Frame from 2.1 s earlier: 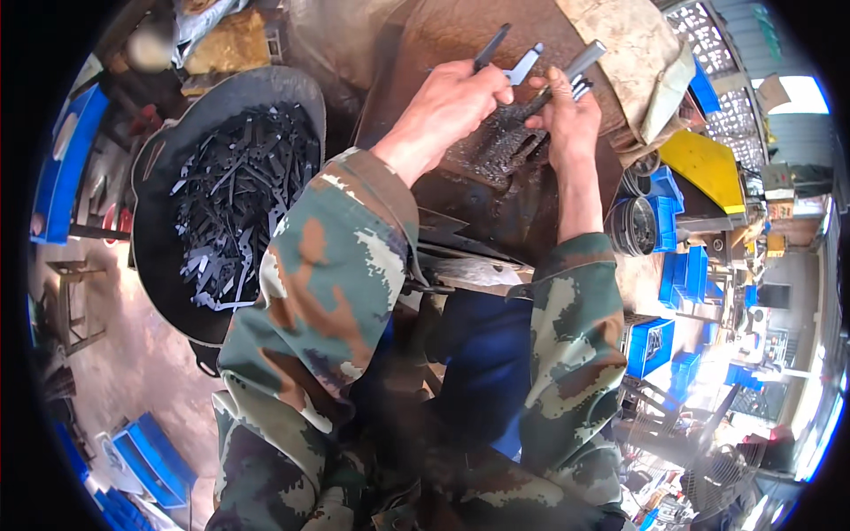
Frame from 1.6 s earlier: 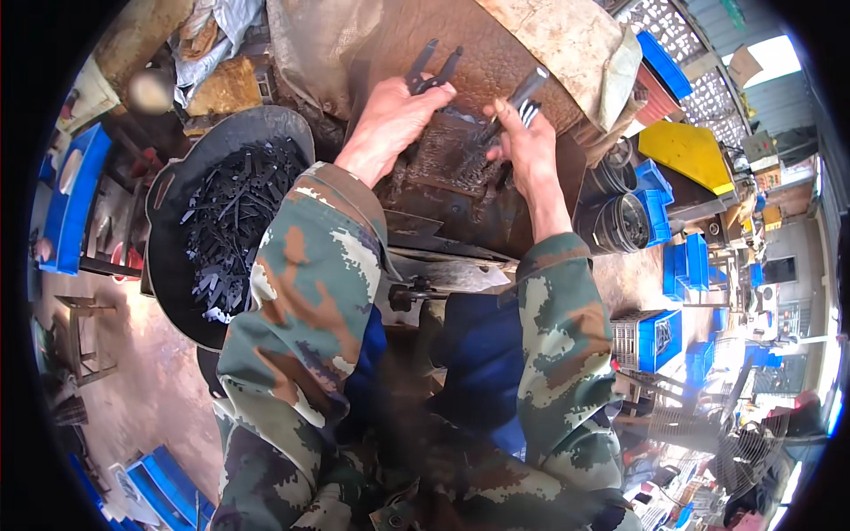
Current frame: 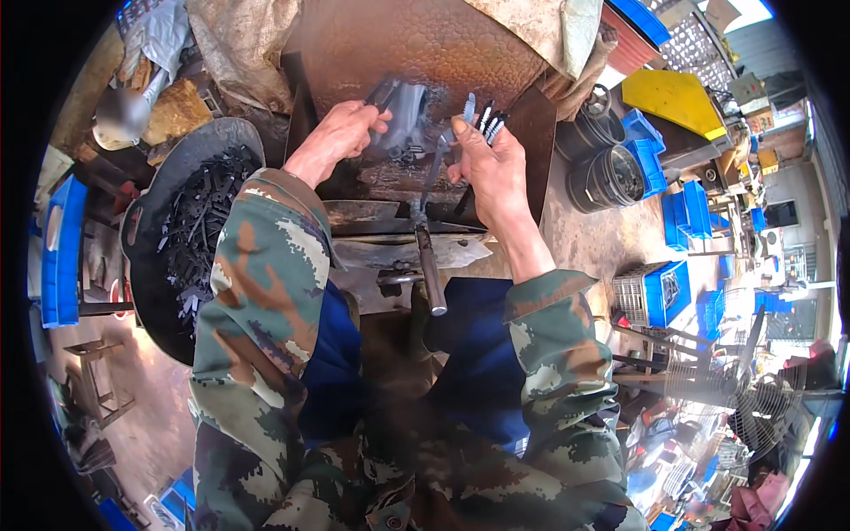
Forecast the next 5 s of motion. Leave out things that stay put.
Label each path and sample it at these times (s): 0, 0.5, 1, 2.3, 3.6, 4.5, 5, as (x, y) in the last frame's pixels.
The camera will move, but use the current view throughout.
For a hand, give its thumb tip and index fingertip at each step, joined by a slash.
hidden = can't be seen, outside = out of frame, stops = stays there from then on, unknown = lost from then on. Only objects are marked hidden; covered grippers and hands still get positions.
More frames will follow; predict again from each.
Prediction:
hinged metal clamp with rod handle: (421, 223) (421, 223) (421, 223) (428, 180) (444, 87) (435, 94) (439, 85)
bundle of flat metal blanks: (487, 130) (518, 165) (512, 170) (456, 203) (479, 56) (475, 56) (472, 54)
small bunch of dark metal blanks: (380, 100) (403, 135) (390, 137) (338, 66) (245, 101) (210, 198) (218, 173)
left hand: (382, 111)/(389, 117) (387, 146)/(397, 139) (386, 151)/(398, 143) (359, 80)/(359, 84) (257, 119)/(252, 115) (219, 205)/(208, 194) (215, 182)/(216, 177)
right hand: (460, 121)/(457, 123) (523, 124)/(504, 131) (526, 134)/(509, 137) (434, 206)/(431, 178) (448, 46)/(450, 52) (441, 47)/(439, 56) (444, 47)/(446, 50)

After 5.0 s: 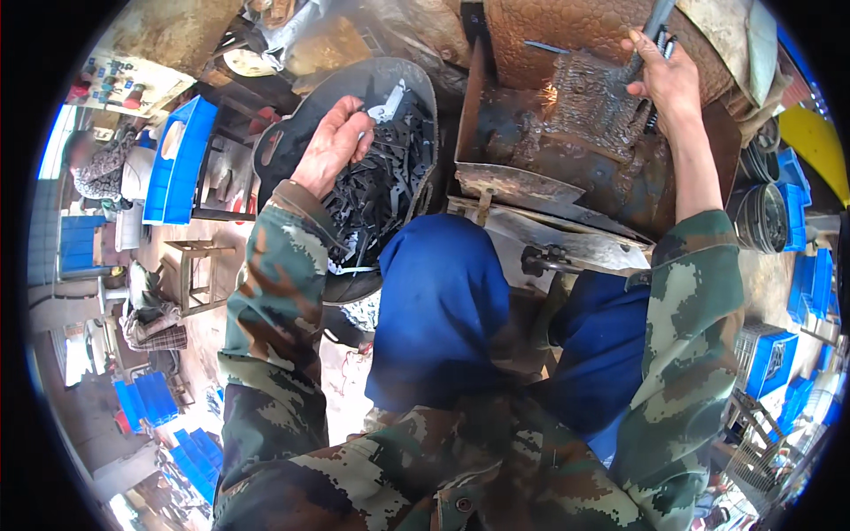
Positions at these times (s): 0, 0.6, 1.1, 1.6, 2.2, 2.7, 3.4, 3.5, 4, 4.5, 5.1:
hinged metal clamp with rod handle: (628, 73) (617, 81) (623, 81) (635, 83) (635, 78) (638, 83) (642, 89) (639, 89) (633, 81) (627, 88) (600, 215)
bundle of flat metal blanks: (664, 49) (657, 46) (664, 49) (674, 51) (667, 47) (669, 46) (672, 45) (668, 46) (668, 46) (664, 62) (610, 248)
small bunch of dark metal blanks: (377, 112) (485, 69) (590, 49) (611, 39) (612, 37) (617, 36) (620, 35) (615, 35) (613, 40) (586, 15) (576, 72)
left hand: (374, 120)/(374, 115) (619, 29)/(628, 40) (593, 67)/(591, 77) (606, 56)/(602, 69) (604, 51)/(599, 61) (608, 48)/(600, 58) (613, 46)/(603, 56) (610, 48)/(601, 57) (603, 51)/(594, 59) (600, 39)/(596, 50) (578, 86)/(566, 87)
right hand: (636, 34)/(636, 37) (627, 33)/(629, 40) (635, 33)/(638, 41) (639, 36)/(639, 40) (635, 34)/(634, 43) (636, 34)/(642, 48) (641, 38)/(642, 51) (638, 36)/(639, 48) (640, 34)/(640, 42) (633, 46)/(636, 51) (605, 251)/(594, 224)

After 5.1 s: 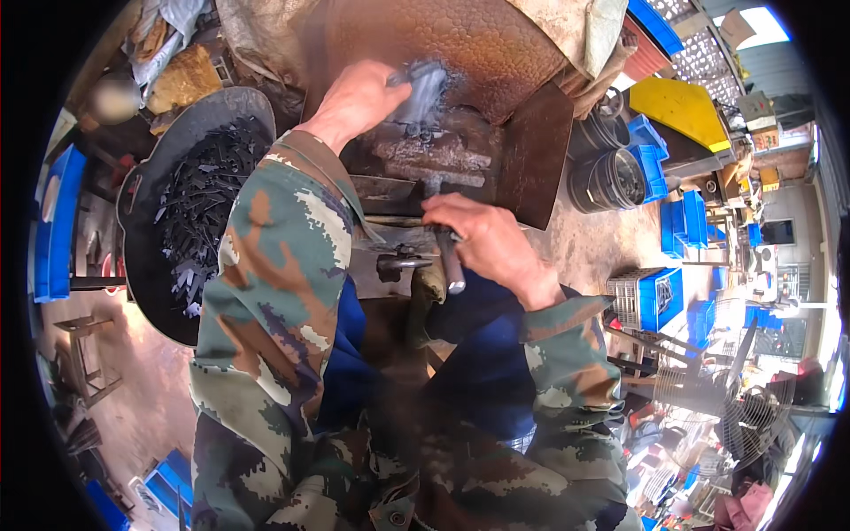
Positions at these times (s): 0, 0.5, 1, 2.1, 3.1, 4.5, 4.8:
hinged metal clamp with rod handle: (437, 206) (437, 216) (437, 216) (437, 216) (442, 208) (454, 79) (454, 78)
bundle of flat metal blanks: (452, 234) (504, 143) (506, 116) (531, 175) (468, 236) (499, 43) (499, 42)
small bunch of dark metal blanks: (405, 77) (407, 102) (442, 83) (420, 119) (387, 77) (403, 57) (408, 54)
left hand: (406, 90)/(396, 93) (398, 114)/(395, 111) (452, 102)/(449, 114) (405, 126)/(402, 120) (380, 91)/(370, 94) (393, 72)/(384, 67) (395, 70)/(385, 70)
right hand: (448, 237)/(431, 215) (474, 144)/(466, 144) (480, 96)/(475, 96) (552, 129)/(535, 133) (455, 246)/(437, 214) (465, 33)/(463, 45) (465, 31)/(465, 43)

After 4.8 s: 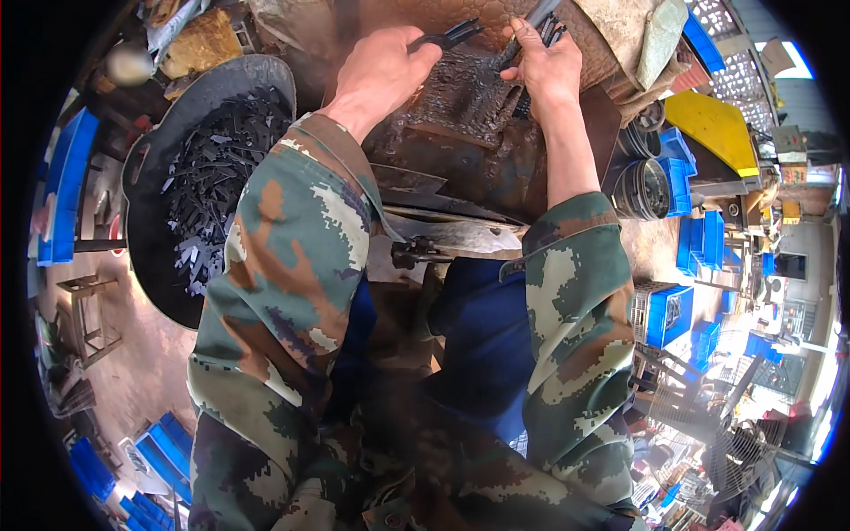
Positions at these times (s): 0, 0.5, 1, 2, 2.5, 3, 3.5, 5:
hinged metal clamp with rod handle: (495, 69) (494, 71) (494, 69) (495, 72) (493, 74) (495, 77) (495, 77) (500, 86)
small bunch of dark metal blanks: (448, 37) (447, 39) (453, 43) (458, 53) (459, 56) (463, 60) (464, 63) (472, 76)
left hand: (433, 52)/(421, 51) (431, 53)/(419, 51) (435, 55)/(422, 55) (442, 64)/(430, 56) (444, 67)/(431, 62) (444, 69)/(433, 63) (447, 70)/(433, 66) (454, 89)/(447, 75)

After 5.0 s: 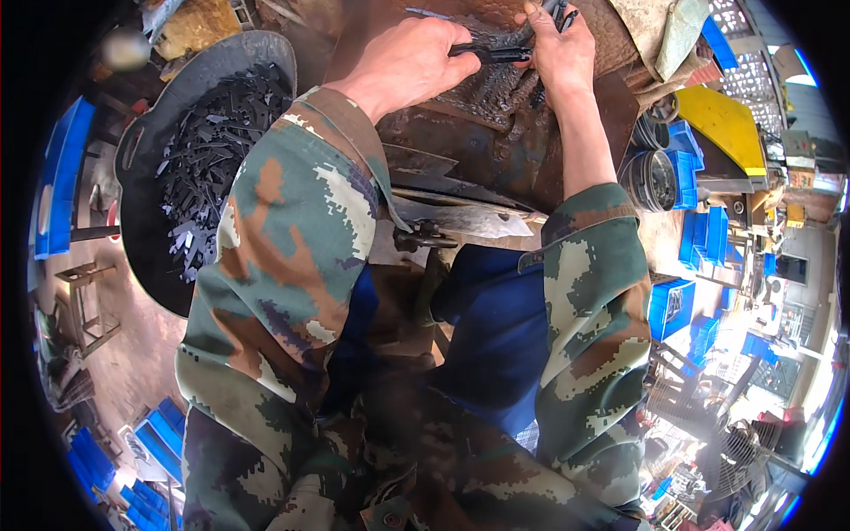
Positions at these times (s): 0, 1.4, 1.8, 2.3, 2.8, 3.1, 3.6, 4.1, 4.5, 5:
hinged metal clamp with rod handle: (515, 66) (516, 73) (515, 74) (514, 70) (518, 55) (529, 44) (524, 51) (512, 52) (516, 54) (504, 169)
bundle of flat metal blanks: (564, 20) (563, 23) (562, 24) (562, 21) (570, 27) (581, 26) (568, 21) (558, 25) (559, 27) (509, 174)
small bunch of dark metal blanks: (490, 53) (491, 60) (491, 62) (492, 56) (499, 39) (522, 18) (520, 4) outside outside (479, 22)
left hand: (471, 64)/(463, 51) (470, 65)/(465, 51) (472, 66)/(465, 50) (475, 61)/(466, 40) (480, 56)/(467, 41) (492, 40)/(477, 27) (496, 25)/(481, 25) (463, 17)/(448, 20) (474, 7)/(457, 9) (463, 37)/(443, 41)
right hand: (531, 6)/(534, 12) (531, 7)/(536, 13) (530, 7)/(534, 12) (529, 7)/(535, 11) (535, 11)/(536, 17) (544, 11)/(542, 19) (530, 8)/(534, 12) (522, 6)/(530, 12) (524, 10)/(530, 14) (490, 189)/(482, 158)

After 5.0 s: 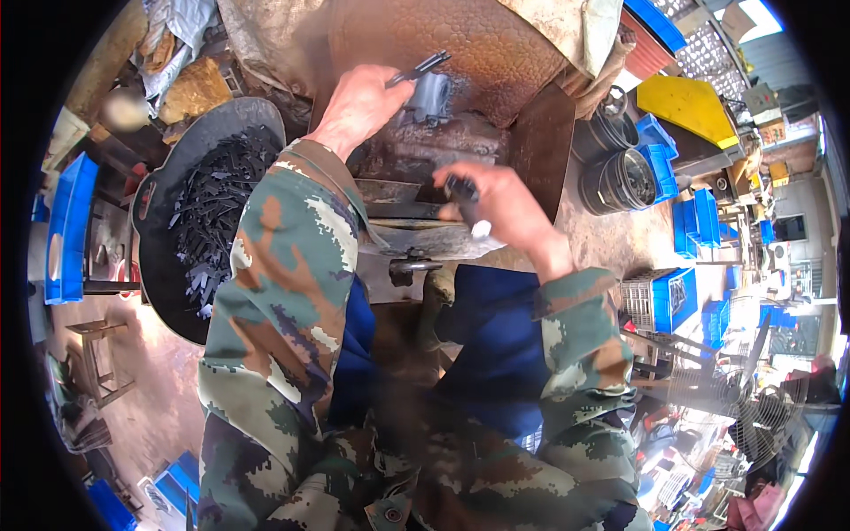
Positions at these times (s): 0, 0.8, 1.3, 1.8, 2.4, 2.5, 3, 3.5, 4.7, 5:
hinged metal clamp with rod handle: (457, 186) (437, 214) (437, 214) (437, 214) (437, 214) (437, 214) (439, 210) (460, 107) (457, 81) (462, 80)
bundle of flat metal blanks: (464, 190) (501, 127) (516, 120) (513, 157) (543, 148) (523, 162) (458, 238) (514, 82) (502, 41) (506, 41)
small bunch of dark metal blanks: (417, 69) (428, 98) (414, 96) (414, 130) (409, 105) (401, 104) (397, 86) (438, 40) (176, 229) (198, 261)
left hand: (406, 84)/(393, 91) (420, 112)/(415, 122) (403, 100)/(408, 113) (396, 133)/(400, 136) (389, 110)/(383, 113) (385, 111)/(380, 113) (379, 99)/(373, 105) (424, 59)/(420, 63) (184, 241)/(181, 243) (194, 269)/(194, 274)
right hand: (450, 206)/(439, 181) (473, 119)/(470, 119) (486, 104)/(483, 112) (518, 112)/(505, 122) (516, 128)/(513, 143) (491, 160)/(490, 167) (447, 248)/(438, 220) (469, 76)/(476, 77) (468, 36)/(466, 41) (471, 39)/(470, 46)

